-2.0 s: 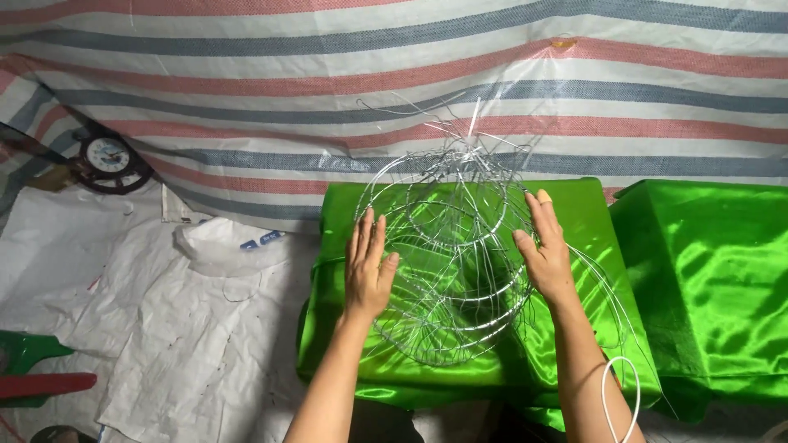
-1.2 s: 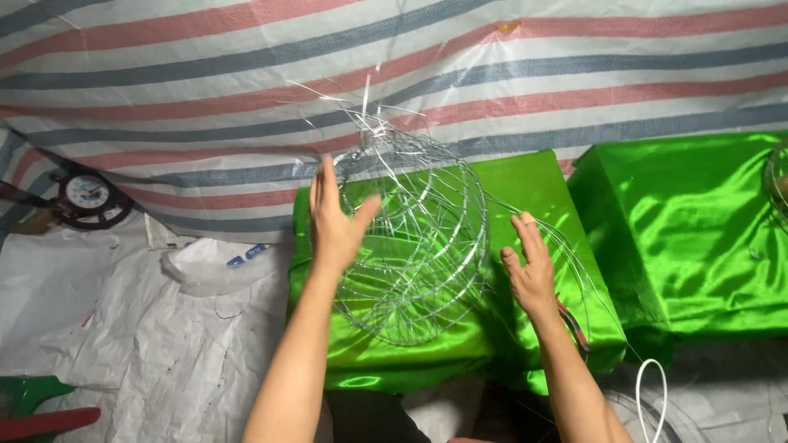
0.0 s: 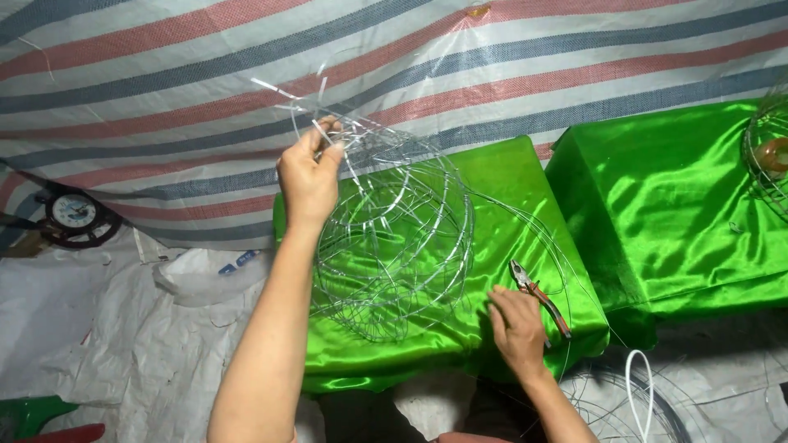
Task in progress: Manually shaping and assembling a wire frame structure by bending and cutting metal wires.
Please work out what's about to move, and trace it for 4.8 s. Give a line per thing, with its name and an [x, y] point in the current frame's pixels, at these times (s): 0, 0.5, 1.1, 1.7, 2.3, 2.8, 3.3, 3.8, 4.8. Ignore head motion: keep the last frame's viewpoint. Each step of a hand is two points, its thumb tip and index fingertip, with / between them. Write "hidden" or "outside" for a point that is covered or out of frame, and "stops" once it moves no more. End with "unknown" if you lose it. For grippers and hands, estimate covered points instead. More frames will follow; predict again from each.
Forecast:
round silver wire frame: [388, 221] [374, 225] stops
left hand: [340, 143]/[339, 125] [360, 222]/[337, 189] [363, 235]/[347, 212] [379, 244]/[350, 207] [374, 209]/[330, 175] [371, 207]/[343, 183] [363, 194]/[365, 196] [377, 188]/[372, 206] [332, 230]/[338, 223]
right hand: [488, 308]/[488, 293] [419, 256]/[413, 242] [385, 237]/[379, 218] [385, 244]/[371, 219] [382, 245]/[388, 227] [382, 240]/[385, 223] [381, 242]/[377, 226] [385, 237]/[387, 219] [411, 243]/[405, 236]

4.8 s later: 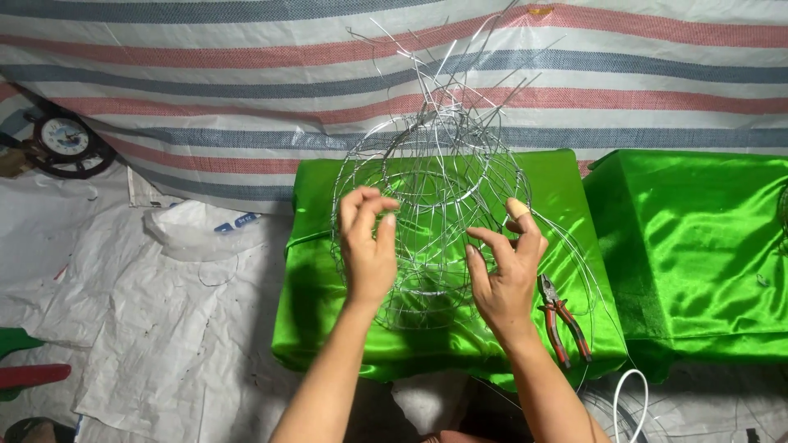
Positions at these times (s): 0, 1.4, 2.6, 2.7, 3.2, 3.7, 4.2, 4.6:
left hand: [387, 212]/[397, 207] [409, 213]/[414, 205] [418, 138]/[424, 155] [420, 144]/[426, 155] [408, 157]/[423, 149] [406, 157]/[415, 154] [408, 155]/[391, 117] [435, 166]/[388, 115]
right hand: [474, 243]/[470, 234] [428, 237]/[428, 217] [429, 229]/[430, 208] [430, 213]/[433, 196] [428, 194]/[424, 192] [427, 193]/[422, 189] [427, 195]/[420, 192] [447, 233]/[444, 221]

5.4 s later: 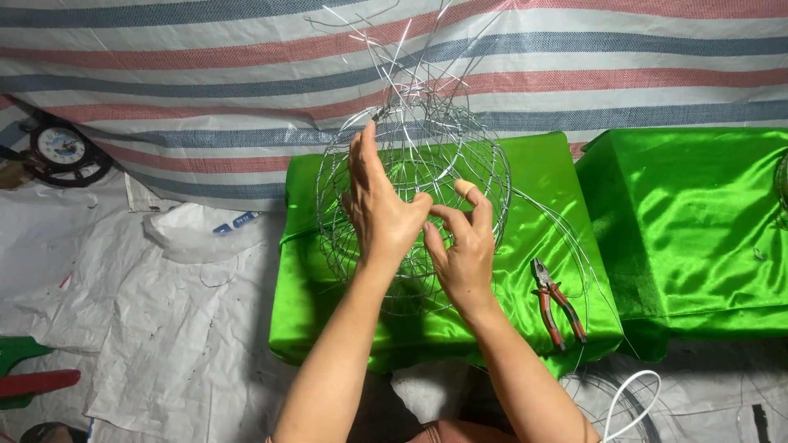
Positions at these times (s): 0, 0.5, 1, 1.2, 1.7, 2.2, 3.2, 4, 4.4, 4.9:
left hand: [417, 200]/[366, 122] [411, 201]/[370, 132] [409, 193]/[368, 136] [415, 194]/[373, 136] [387, 207]/[382, 208] [400, 223]/[396, 226] [409, 208]/[380, 163] stops
right hand: [428, 219]/[432, 209] [432, 216]/[432, 203] [436, 231]/[434, 227] [430, 242]/[425, 236] [421, 233]/[434, 226] [413, 232]/[422, 239] [416, 225]/[427, 247] [452, 229]/[446, 217] [441, 251]/[438, 243] [442, 232]/[445, 214]

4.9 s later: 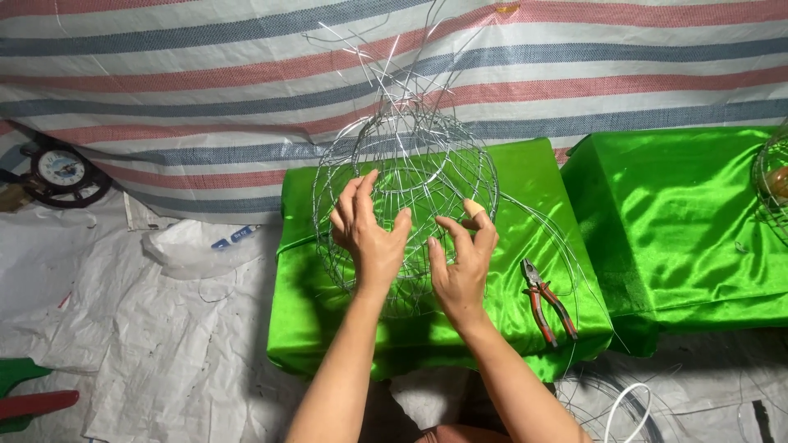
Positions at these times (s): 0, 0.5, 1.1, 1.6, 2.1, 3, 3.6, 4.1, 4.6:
left hand: [404, 212]/[376, 175] [419, 204]/[370, 170] [415, 194]/[420, 174] [403, 201]/[414, 193] [396, 198]/[407, 194] [420, 230]/[432, 222] [418, 236]/[424, 232] [419, 237]/[426, 228] [414, 236]/[414, 242]
right hand: [432, 236]/[434, 219] [432, 242]/[430, 221] [429, 231]/[430, 210] [410, 214]/[418, 198] [407, 219]/[408, 201] [424, 258]/[441, 242] [419, 259]/[433, 245] [418, 257]/[430, 242] [417, 259]/[430, 259]

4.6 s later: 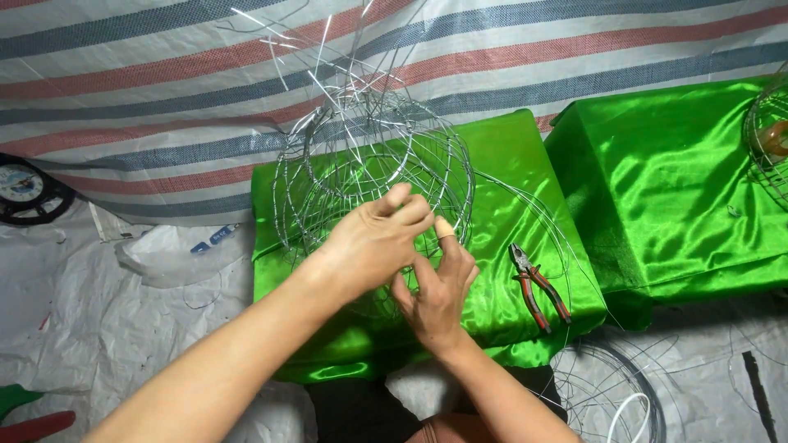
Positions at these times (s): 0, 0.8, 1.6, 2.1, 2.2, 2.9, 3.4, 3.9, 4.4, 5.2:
round silver wire frame: [374, 197] [382, 203] [373, 206] [373, 205] [372, 205] [368, 206] [371, 204] [372, 212] [375, 218] [371, 210]
left hand: [389, 240]/[391, 247] [328, 177]/[328, 167] [357, 188]/[360, 170] [358, 188]/[326, 163] [360, 190]/[317, 154] [358, 180]/[304, 135] [363, 180]/[318, 130] [341, 178]/[292, 133] [347, 183]/[345, 162] [362, 139]/[352, 133]
right hand: [395, 265]/[410, 263] [397, 262]/[406, 248] [406, 177]/[406, 155] [363, 166]/[376, 158] [364, 163]/[377, 158] [358, 154]/[360, 156] [362, 152]/[367, 159] [392, 158]/[395, 140] [417, 189]/[410, 173] [392, 180]/[387, 170]

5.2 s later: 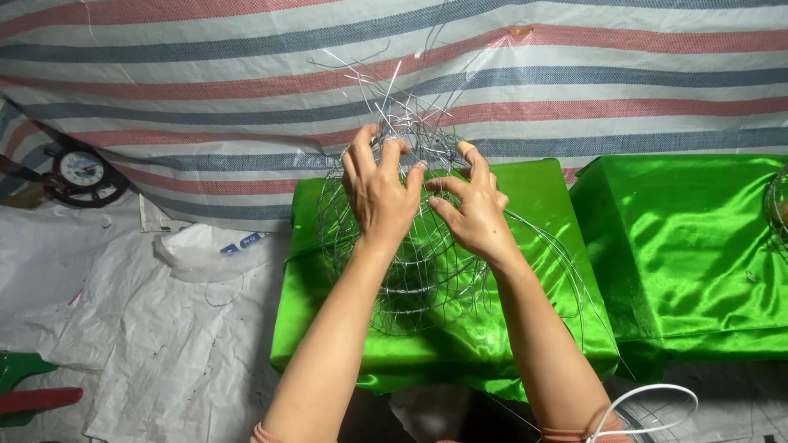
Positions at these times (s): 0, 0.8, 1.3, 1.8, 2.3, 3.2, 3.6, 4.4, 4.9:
red-handled pliers: hidden hidden [549, 315] [577, 295] [505, 233] [504, 193] [482, 193] [473, 187] [489, 184]
left hand: [412, 164]/[405, 157] [417, 219]/[405, 206] [408, 200]/[399, 194] [395, 201]/[399, 197] [421, 196]/[421, 191] [429, 216]/[422, 204] [429, 219]/[420, 191] [440, 223]/[410, 198] [439, 219]/[401, 189]
right hand: [433, 202]/[429, 192] [526, 288]/[534, 288] [539, 333]/[550, 333] [574, 319]/[568, 312] [526, 276]/[500, 253] [552, 216]/[519, 203] [514, 206]/[497, 196] [507, 184]/[509, 197] [533, 192]/[502, 187]

